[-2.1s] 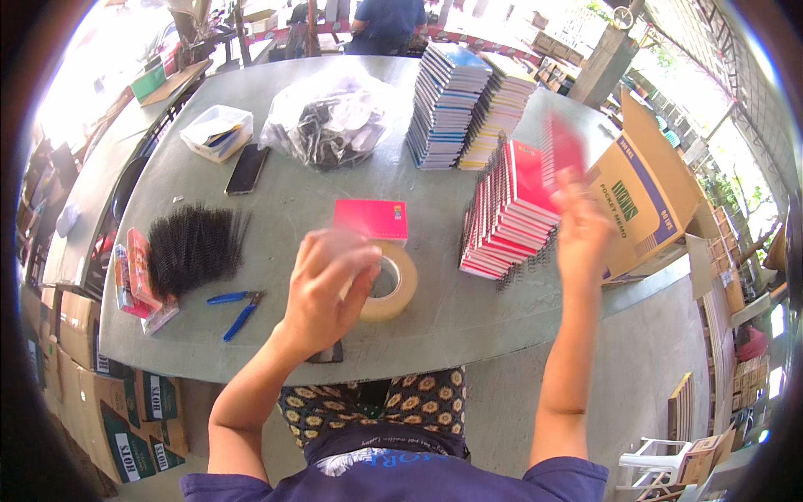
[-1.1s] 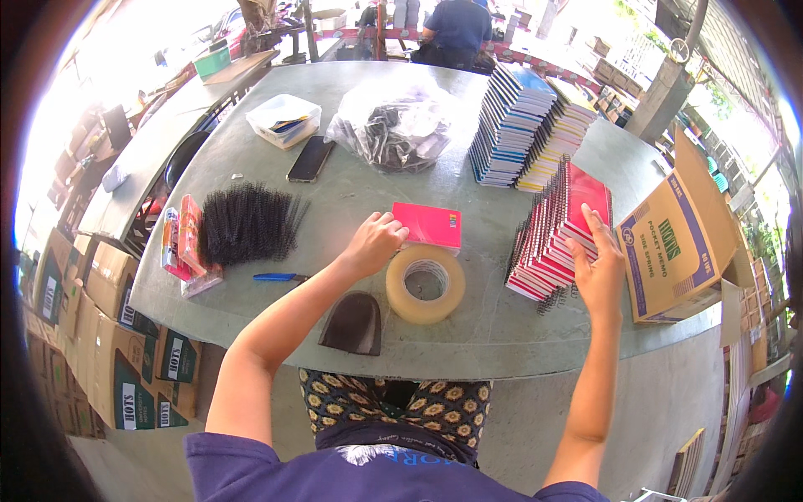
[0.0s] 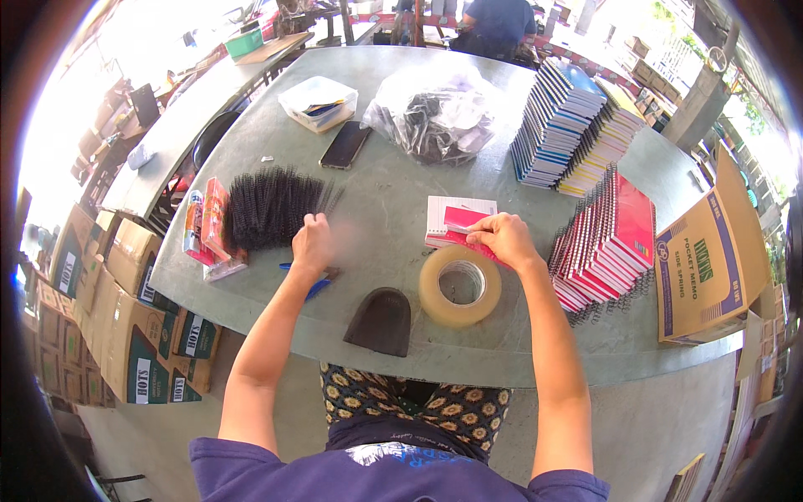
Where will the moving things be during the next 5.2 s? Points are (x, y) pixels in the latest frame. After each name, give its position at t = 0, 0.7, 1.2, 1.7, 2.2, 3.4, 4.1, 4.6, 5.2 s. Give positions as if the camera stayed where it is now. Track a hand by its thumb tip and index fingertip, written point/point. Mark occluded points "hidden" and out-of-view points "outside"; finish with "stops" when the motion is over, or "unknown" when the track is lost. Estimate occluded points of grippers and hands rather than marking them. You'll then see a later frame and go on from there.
red pocket notebook: (477, 231) (458, 278) (459, 283) (462, 288) (461, 291) (461, 286) (462, 283) (467, 280) (469, 294)
dark rubber pad: (380, 323) (380, 323) (380, 323) (380, 323) (380, 323) (380, 323) (380, 323) (398, 345) (434, 315)
black spiral coil: hidden hidden hidden hidden (417, 280) (416, 273) (418, 271) (402, 258) (416, 269)
left hand: (348, 224)/(322, 222) (316, 195)/(307, 181) (402, 300)/(411, 258) (419, 289)/(417, 277) (411, 285)/(409, 274) (411, 272)/(411, 277) (414, 279)/(409, 263) (394, 339)/(405, 310) (427, 301)/(441, 290)
right hand: (468, 240)/(471, 229) (451, 274)/(455, 259) (449, 281)/(447, 271) (448, 282)/(443, 274) (441, 287)/(438, 274) (439, 282)/(436, 267) (433, 273)/(435, 258) (483, 286)/(484, 269) (480, 296)/(480, 283)

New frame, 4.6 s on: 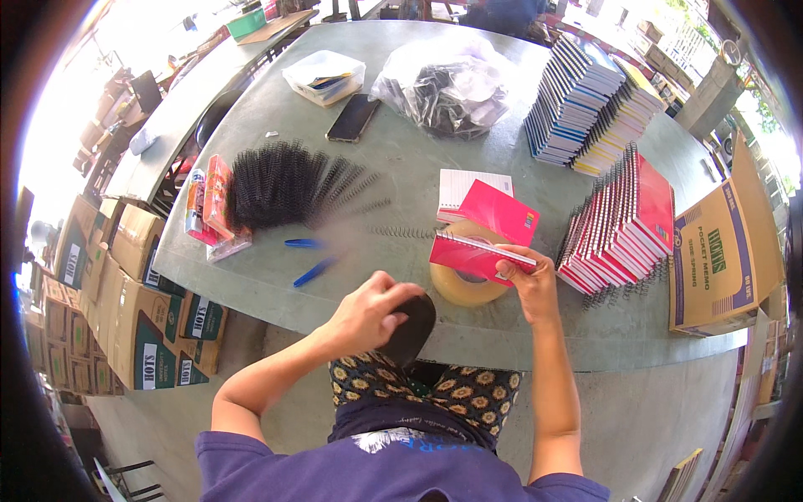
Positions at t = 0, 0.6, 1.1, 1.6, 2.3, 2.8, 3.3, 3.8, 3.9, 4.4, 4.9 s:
red pocket notebook: (481, 257) (484, 272) (498, 275) (508, 284) (491, 275) (501, 280) (492, 280) (479, 269) (476, 270) stops
dark rubber pad: (408, 326) (451, 295) (487, 282) (517, 279) (457, 289) (416, 294) stops
black spiral coil: (412, 233) (426, 245) hidden hidden (490, 276) (503, 277) (499, 280) (468, 252) (458, 256) (457, 254) (450, 253)
left hand: (403, 319)/(415, 289) (439, 279)/(453, 268) (461, 262)/(476, 247) (490, 260)/(507, 244) (459, 275)/(474, 253) (491, 281)/(500, 262) (511, 289)/(517, 266) (517, 310)/(525, 291) (513, 309)/(523, 294) (510, 305)/(527, 291) (511, 302)/(523, 289)
right hand: (496, 264)/(497, 246) (493, 274)/(493, 261) (496, 280)/(496, 259) (494, 289)/(489, 269) (493, 283)/(492, 260) (514, 287)/(516, 269) (509, 295)/(512, 288) (513, 297)/(515, 288) (507, 297)/(510, 288) (510, 299)/(512, 289) (517, 300)/(513, 288)

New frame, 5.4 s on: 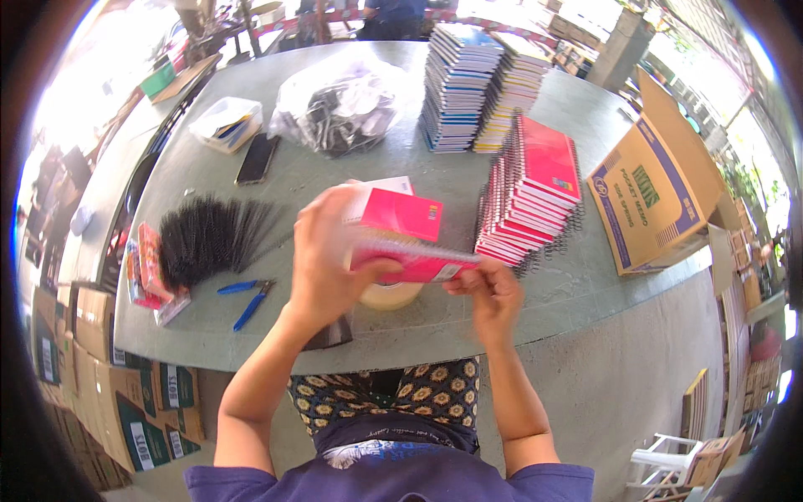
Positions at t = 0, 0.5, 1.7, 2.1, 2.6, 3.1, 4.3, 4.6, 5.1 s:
red pocket notebook: (414, 260) (554, 154) stops
red pocket notebook: (399, 212) (399, 212) (387, 233) (397, 258) (394, 270) (390, 266) stops
black spiral coil: (414, 246) (578, 158) hidden hidden hidden hidden hidden hidden hidden
left hand: (395, 248)/(372, 195) (514, 175)/(541, 162) (340, 237)/(360, 221) (386, 281)/(384, 259) (387, 282)/(384, 272) (252, 256)/(245, 255) (339, 262)/(335, 253) (331, 268)/(322, 255) (333, 272)/(326, 257)
right hand: (467, 272)/(464, 257) (626, 226)/(627, 211) (450, 244)/(460, 228) (402, 270)/(411, 258) (395, 267)/(407, 240) (378, 269)/(378, 260) (352, 262)/(363, 250) (350, 266)/(353, 249) (369, 274)/(365, 258)

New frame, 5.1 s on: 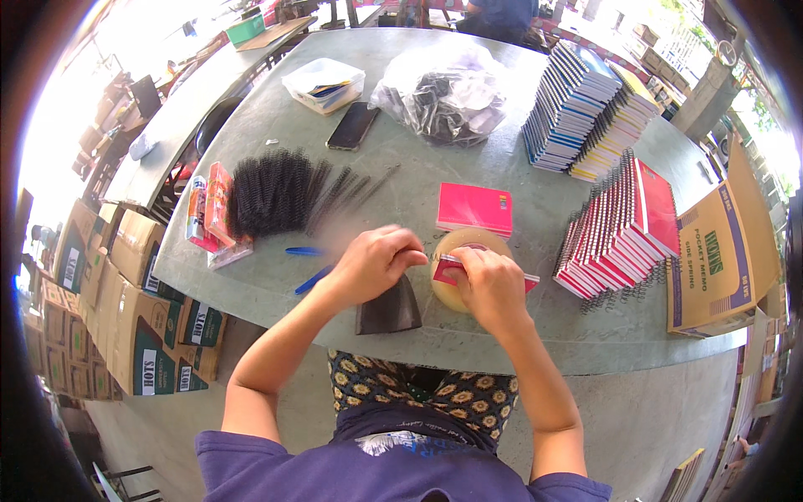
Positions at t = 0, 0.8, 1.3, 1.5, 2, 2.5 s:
dark rubber pad: (388, 306) (429, 271) (443, 249) (454, 315) (462, 315) (480, 324)
black spiral coil: (430, 256) (457, 243) (463, 255) (432, 255) (455, 262) (462, 268)
left hand: (425, 262)/(421, 244) (407, 265)/(417, 241) (426, 241)/(436, 223) (449, 302)/(463, 287) (458, 301)/(477, 288) (477, 307)/(498, 294)
right hand: (457, 272)/(458, 256) (494, 274)/(496, 255) (494, 282)/(492, 269) (490, 285)/(489, 271) (489, 286)/(486, 270) (488, 292)/(481, 273)

